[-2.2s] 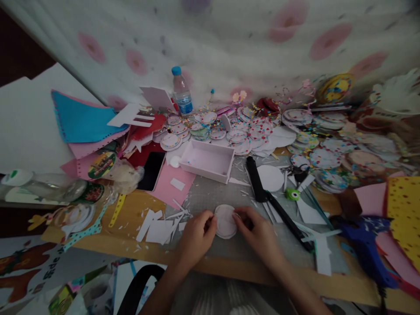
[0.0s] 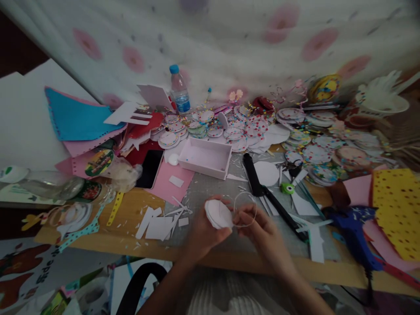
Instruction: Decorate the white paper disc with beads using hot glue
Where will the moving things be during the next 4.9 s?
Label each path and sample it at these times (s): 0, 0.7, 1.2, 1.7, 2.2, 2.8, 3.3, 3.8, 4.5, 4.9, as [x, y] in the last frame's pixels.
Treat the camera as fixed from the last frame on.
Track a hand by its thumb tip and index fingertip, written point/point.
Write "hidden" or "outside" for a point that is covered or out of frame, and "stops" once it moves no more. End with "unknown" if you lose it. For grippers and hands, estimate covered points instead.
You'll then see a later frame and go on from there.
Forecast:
white paper disc: [219, 215] [224, 223] [220, 221] [228, 234] [228, 231] [217, 218] [225, 238] [221, 211] [218, 205] [218, 204]
left hand: [228, 227]/[221, 199] [222, 223]/[236, 217] [227, 232]/[229, 210] [240, 261]/[232, 210] [239, 260]/[226, 204] [205, 226]/[220, 208] [217, 219]/[231, 218] unknown
right hand: [241, 213]/[239, 216] [241, 239]/[234, 241] [258, 248]/[263, 231] [240, 237]/[235, 214] [249, 242]/[237, 219] [278, 229]/[264, 209] [251, 219]/[246, 234] [238, 210]/[238, 222] [231, 205]/[231, 210] [229, 210]/[232, 212]

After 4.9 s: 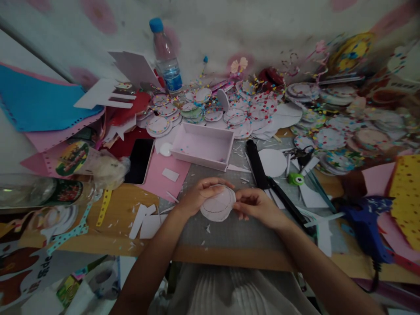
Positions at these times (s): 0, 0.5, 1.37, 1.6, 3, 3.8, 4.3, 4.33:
white paper disc: [218, 203] [218, 202] [224, 184] [231, 183] [230, 208] [232, 203] stops
left hand: [226, 188]/[231, 187] [225, 187]/[230, 186] [220, 181]/[213, 169] [220, 182]/[215, 170] [225, 206]/[207, 211] [225, 209]/[214, 217] stops
right hand: [231, 210]/[234, 210] [230, 209]/[233, 207] [235, 203]/[228, 191] [240, 191]/[237, 189] [242, 199]/[236, 196] [239, 195]/[234, 195] stops

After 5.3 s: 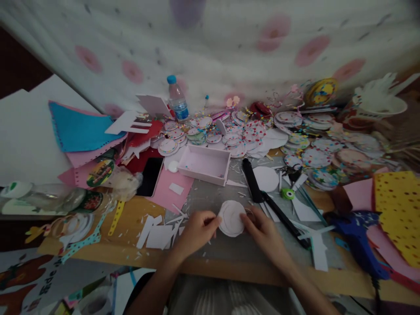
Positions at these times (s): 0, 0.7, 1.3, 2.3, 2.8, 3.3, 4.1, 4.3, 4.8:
shallow white bead box: [204, 164] [204, 164] [201, 179] [209, 190] [208, 181] [209, 181] [214, 190] stops
teal tweezers: [312, 204] [312, 204] [312, 204] [312, 204] [312, 204] [312, 204] [308, 187] [307, 183] [237, 205]
left hand: [221, 218]/[214, 235] [202, 208]/[204, 208] [199, 195]/[204, 197] [203, 211]/[213, 206] [211, 200]/[220, 198] [222, 200]/[226, 197] [197, 211]/[206, 208] stops
right hand: [240, 215]/[240, 216] [254, 222]/[251, 225] [308, 223]/[308, 222] [300, 182]/[309, 187] [306, 195]/[310, 193] [302, 196]/[306, 191] [304, 201]/[309, 205] [306, 190]/[311, 191] [239, 210]/[237, 205]

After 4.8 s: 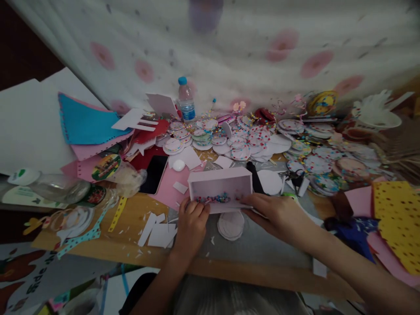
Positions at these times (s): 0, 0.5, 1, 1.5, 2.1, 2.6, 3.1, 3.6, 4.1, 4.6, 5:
shallow white bead box: [220, 190] [222, 191] [222, 191] [222, 190] [219, 183] stops
teal tweezers: [244, 204] [228, 200] [227, 199] [238, 198] [233, 187] [232, 182] [237, 184] [247, 184] [258, 187] [246, 199] [248, 201]
small blue bead: hidden hidden hidden hidden [220, 184] hidden hidden hidden [223, 190] [225, 193] hidden
left hand: [203, 211]/[212, 206] [203, 211]/[211, 206] [203, 210]/[212, 206] [202, 210]/[212, 206] [206, 203]/[212, 201] [225, 186]/[225, 173] [219, 181]/[220, 182] [217, 178]/[223, 180] [223, 191]/[224, 190] [224, 197]/[228, 194] [225, 198]/[230, 197]
right hand: [247, 209]/[244, 205] [238, 204]/[235, 208] [237, 203]/[236, 207] [235, 198]/[236, 204] [236, 190]/[242, 198] [236, 185]/[241, 191] [241, 186]/[242, 191] [248, 185]/[250, 193] [249, 188]/[246, 188] [244, 201]/[239, 200] [245, 202]/[240, 202]

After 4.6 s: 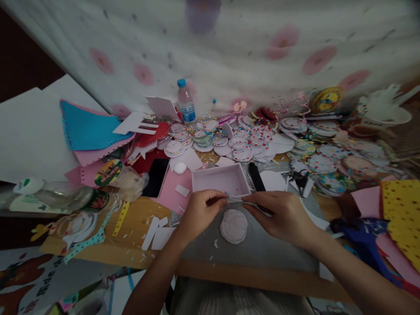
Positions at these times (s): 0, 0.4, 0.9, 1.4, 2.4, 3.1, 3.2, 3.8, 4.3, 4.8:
white paper disc: [234, 226] [234, 226] [234, 226] [234, 226] [234, 226] [244, 233] [238, 238] [235, 216] [232, 218] [232, 217]
shallow white bead box: [220, 183] [220, 183] [220, 183] [222, 184] [217, 174] stops
teal tweezers: [249, 203] [251, 205] [253, 207] [279, 207] [305, 236] [311, 249] [310, 250] [296, 243] [278, 234] [259, 239]
small blue bead: [227, 197] hidden hidden hidden hidden hidden hidden hidden hidden [244, 224]
left hand: [227, 201]/[230, 198] [228, 202]/[233, 201] [230, 202]/[234, 201] [210, 182]/[211, 184] [222, 221]/[225, 204] [227, 215]/[233, 209] [225, 210]/[231, 206] [230, 202]/[244, 203] [234, 204]/[249, 219] [245, 243]/[253, 244]
right hand: [247, 205]/[242, 204] [249, 206]/[243, 206] [251, 207]/[246, 208] [274, 209]/[272, 209] [308, 248]/[308, 246] [310, 258]/[309, 256] [309, 259]/[309, 257] [291, 245]/[292, 246] [273, 233]/[271, 236] [265, 248]/[257, 237]

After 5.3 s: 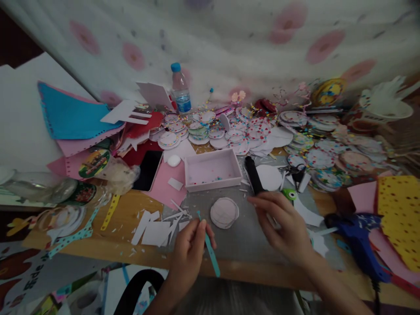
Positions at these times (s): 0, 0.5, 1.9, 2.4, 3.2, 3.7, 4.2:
teal tweezers: [210, 249] [198, 252] [204, 243] [216, 230] [227, 232] [233, 237] [229, 258]
blue hot glue gun: [361, 241] [361, 241] [361, 241] [326, 229] [276, 213] [272, 209] [270, 208]
small blue bead: [198, 213] [196, 217] [207, 212] [219, 211] [233, 220] hidden hidden
left hand: [208, 221]/[212, 240] [201, 223]/[204, 242] [208, 219]/[211, 238] [218, 221]/[219, 243] [231, 230]/[230, 255] [238, 235]/[237, 260] [237, 234]/[237, 260]
right hand: [260, 213]/[246, 201] [234, 204]/[227, 196] [311, 214]/[315, 195] unknown

